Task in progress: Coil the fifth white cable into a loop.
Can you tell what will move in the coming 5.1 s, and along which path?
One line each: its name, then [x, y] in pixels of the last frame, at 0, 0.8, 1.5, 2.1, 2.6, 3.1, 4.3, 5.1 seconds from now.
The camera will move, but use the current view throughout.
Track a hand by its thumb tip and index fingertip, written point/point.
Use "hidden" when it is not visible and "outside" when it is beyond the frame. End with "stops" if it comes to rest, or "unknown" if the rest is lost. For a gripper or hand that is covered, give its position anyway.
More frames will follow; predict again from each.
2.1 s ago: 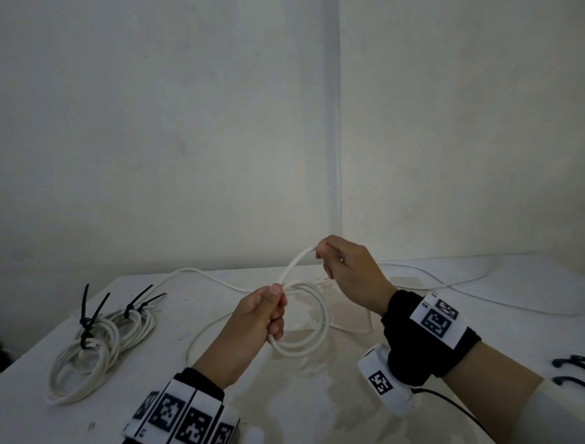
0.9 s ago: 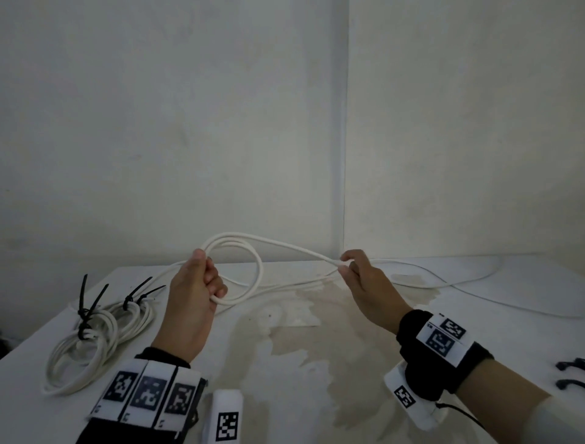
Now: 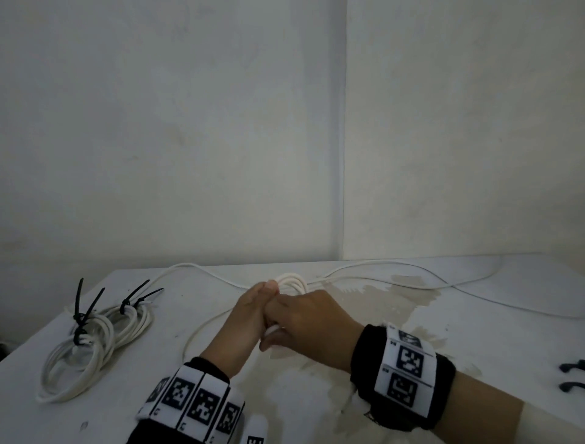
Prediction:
white cable: [292, 279] [319, 322] [309, 329] [330, 327] [335, 332] [322, 298] [340, 350] [344, 366]
left hand: [272, 284]/[283, 300] [289, 287]/[283, 313] [271, 270]/[269, 294] [290, 272]/[290, 297] [294, 276]/[292, 301] [283, 273]/[277, 299] [300, 284]/[308, 302] [297, 285]/[320, 315]
right hand: [259, 351]/[270, 325] [298, 280]/[302, 287] [294, 269]/[303, 298] [311, 285]/[306, 286] [313, 289]/[311, 292] [321, 321]/[323, 301] [325, 299]/[322, 300] [330, 291]/[324, 302]

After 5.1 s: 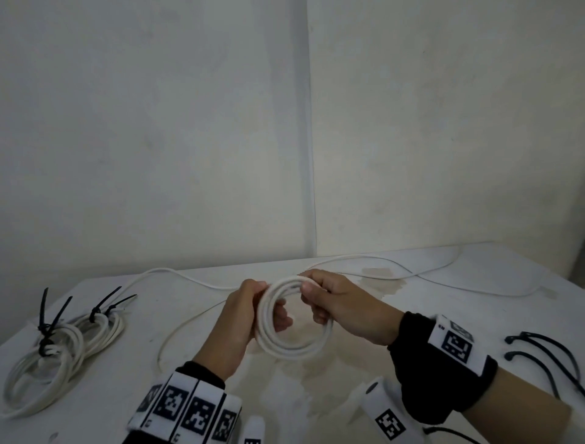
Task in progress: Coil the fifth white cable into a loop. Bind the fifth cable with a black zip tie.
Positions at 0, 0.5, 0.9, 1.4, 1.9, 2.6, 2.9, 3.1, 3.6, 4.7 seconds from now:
white cable: [311, 351] [323, 347] [333, 344] [390, 344] [428, 343] [457, 336] [442, 327] [426, 320] [355, 280] [331, 351]
black zip tie: [539, 363] [539, 363] [539, 363] hidden hidden [552, 383] [527, 360] [491, 322] [366, 304] [318, 280]
left hand: [266, 279]/[288, 306] [286, 274]/[290, 307] [289, 274]/[309, 303] [347, 264]/[362, 291] [390, 263]/[403, 290] [410, 281]/[420, 305] [394, 276]/[406, 297] [377, 272]/[388, 295] [325, 272]/[335, 292] [304, 268]/[320, 292]
right hand: [296, 282]/[290, 293] [305, 282]/[288, 291] [322, 278]/[312, 286] [382, 267]/[375, 286] [423, 267]/[411, 288] [527, 350]/[537, 354] [506, 333]/[501, 334] [455, 294]/[448, 294] [366, 308]/[378, 297] [317, 292]/[317, 299]

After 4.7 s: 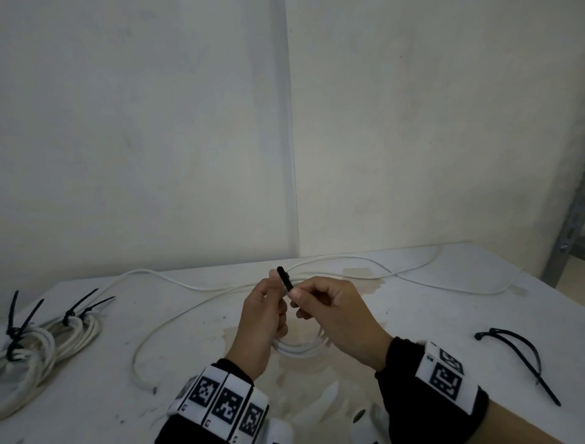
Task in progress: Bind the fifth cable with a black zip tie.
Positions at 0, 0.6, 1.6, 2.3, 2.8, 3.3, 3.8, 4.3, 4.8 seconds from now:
white cable: [302, 350] [290, 355] [279, 346] [299, 341] [312, 346] [311, 346] [310, 335] [285, 332] [285, 332]
black zip tie: [285, 279] [276, 291] [257, 268] [267, 280] [289, 278] [289, 265] [295, 252] [251, 240] [256, 236]
left hand: [277, 268]/[292, 292] [265, 271]/[275, 299] [262, 270]/[271, 297] [266, 281]/[275, 283] [285, 294]/[291, 301] [286, 292]/[291, 299] [290, 279]/[299, 284] [251, 257]/[261, 268] [242, 270]/[264, 292]
right hand: [288, 292]/[286, 299] [280, 295]/[283, 310] [266, 278]/[267, 292] [279, 260]/[275, 271] [287, 244]/[286, 265] [283, 252]/[293, 268] [289, 241]/[297, 256] [281, 274]/[266, 297] [293, 266]/[283, 282]

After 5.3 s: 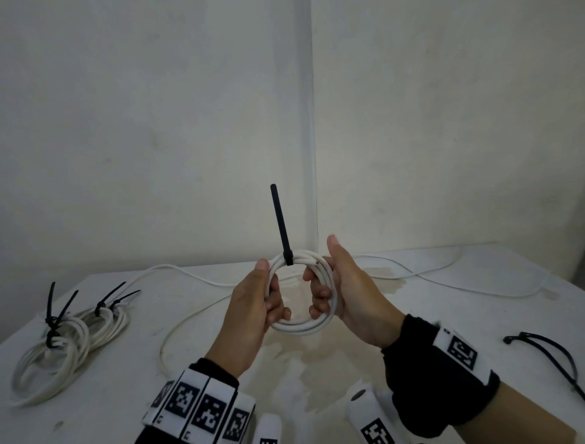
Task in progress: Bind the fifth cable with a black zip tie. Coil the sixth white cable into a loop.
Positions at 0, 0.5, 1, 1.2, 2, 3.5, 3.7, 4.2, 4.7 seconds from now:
white cable: [315, 325] [298, 342] [255, 356] [234, 355] [145, 350] [13, 400] stops
black zip tie: [282, 229] [292, 244] [260, 263] [239, 268] [142, 280] [42, 337] stops
white cable: [379, 277] [379, 277] [379, 277] [379, 277] [379, 277] [379, 277] [379, 277] [204, 271] [205, 237]
left hand: [262, 257]/[279, 286] [259, 263]/[261, 296] [212, 304]/[232, 311] [189, 304]/[206, 312] [85, 322]/[105, 327] [145, 304]/[146, 307] [175, 300]/[175, 299] [184, 319]/[183, 312] [194, 262]/[194, 274]
right hand: [322, 238]/[306, 279] [300, 260]/[288, 290] [261, 283]/[250, 308] [240, 289]/[228, 313] [172, 312]/[184, 298] [243, 288]/[250, 282] [239, 280]/[241, 274] [251, 282]/[245, 282] [257, 244]/[259, 249]

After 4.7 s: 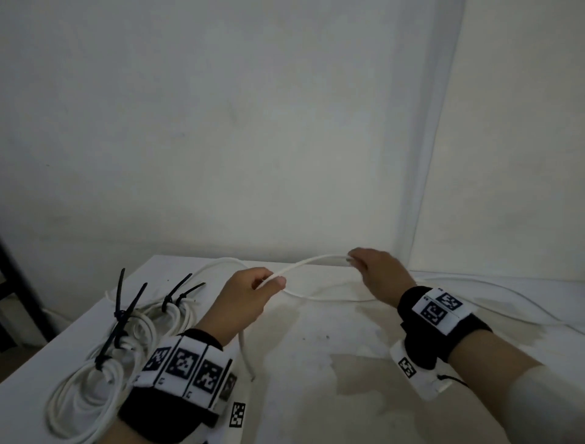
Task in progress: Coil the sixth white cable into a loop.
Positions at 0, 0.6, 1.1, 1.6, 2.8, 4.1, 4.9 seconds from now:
white cable: [320, 257] [405, 319] [513, 439] outside outside outside outside
left hand: [281, 274]/[281, 289] [272, 252]/[301, 262] [313, 272]/[341, 284] [373, 276]/[402, 285] [396, 305]/[411, 338] [390, 290]/[383, 300] [368, 321]/[394, 341]
right hand: [350, 255]/[349, 260] [403, 301]/[390, 286] [434, 343]/[429, 352] [449, 340]/[441, 349] [436, 288]/[416, 294] [425, 292]/[432, 323] [430, 296]/[444, 333]

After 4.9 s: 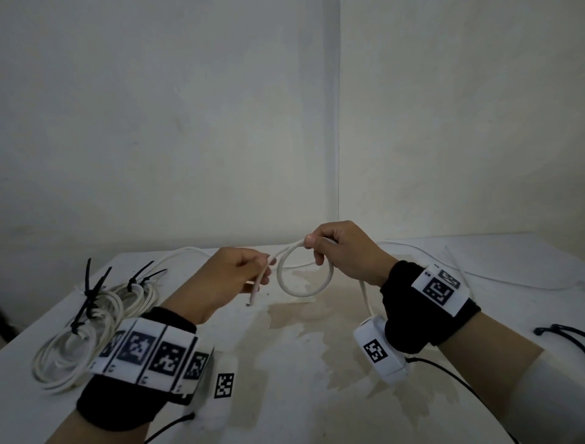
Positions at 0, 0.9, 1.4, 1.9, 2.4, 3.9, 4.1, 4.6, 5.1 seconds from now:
white cable: [327, 277] [327, 286] [327, 283] [318, 271] [269, 229] [304, 285] [301, 281] [287, 274] [250, 235]
left hand: [264, 254]/[279, 263] [283, 256]/[280, 255] [285, 247]/[281, 272] [271, 234]/[282, 256] [214, 237]/[220, 253] [265, 253]/[270, 272] [264, 245]/[265, 269] [243, 242]/[244, 264] [190, 216]/[198, 234]
right hand: [305, 235]/[311, 255] [308, 238]/[313, 255] [312, 233]/[315, 251] [310, 225]/[310, 245] [349, 236]/[349, 239] [274, 248]/[272, 246] [281, 241]/[270, 236] [289, 243]/[280, 246] [292, 274]/[289, 271]

